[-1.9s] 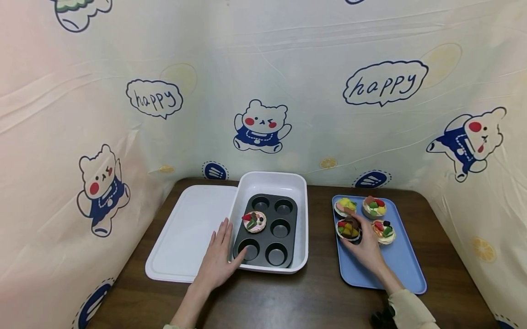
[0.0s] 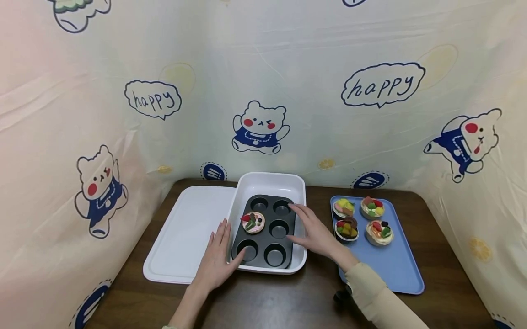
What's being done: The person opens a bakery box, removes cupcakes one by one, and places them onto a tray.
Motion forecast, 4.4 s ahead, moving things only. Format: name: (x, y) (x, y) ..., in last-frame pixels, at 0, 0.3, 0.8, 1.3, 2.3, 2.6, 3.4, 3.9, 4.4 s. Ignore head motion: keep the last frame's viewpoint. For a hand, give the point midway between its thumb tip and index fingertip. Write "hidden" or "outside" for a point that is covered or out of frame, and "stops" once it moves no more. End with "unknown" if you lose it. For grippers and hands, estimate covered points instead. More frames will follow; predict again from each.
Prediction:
pink cream cupcake with strawberry: (253, 222) (253, 222) (253, 222) (252, 223) (261, 216) (269, 213) (294, 208) (322, 220) (344, 234)
right hand: (280, 221) (263, 221) (243, 223) (241, 223) (248, 215) (257, 213) (285, 208) (312, 217) (335, 232)

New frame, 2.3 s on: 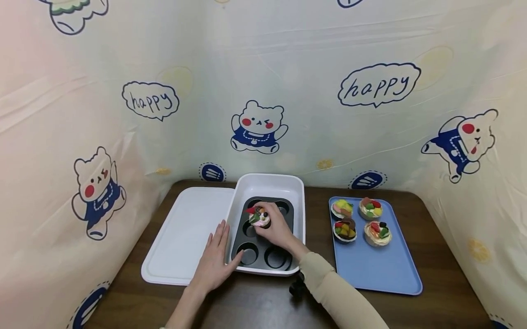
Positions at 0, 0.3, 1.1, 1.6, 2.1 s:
pink cream cupcake with strawberry: (259, 218) (267, 214) (292, 209) (320, 220) (342, 235)
right hand: (246, 216) (255, 214) (283, 209) (310, 218) (333, 233)

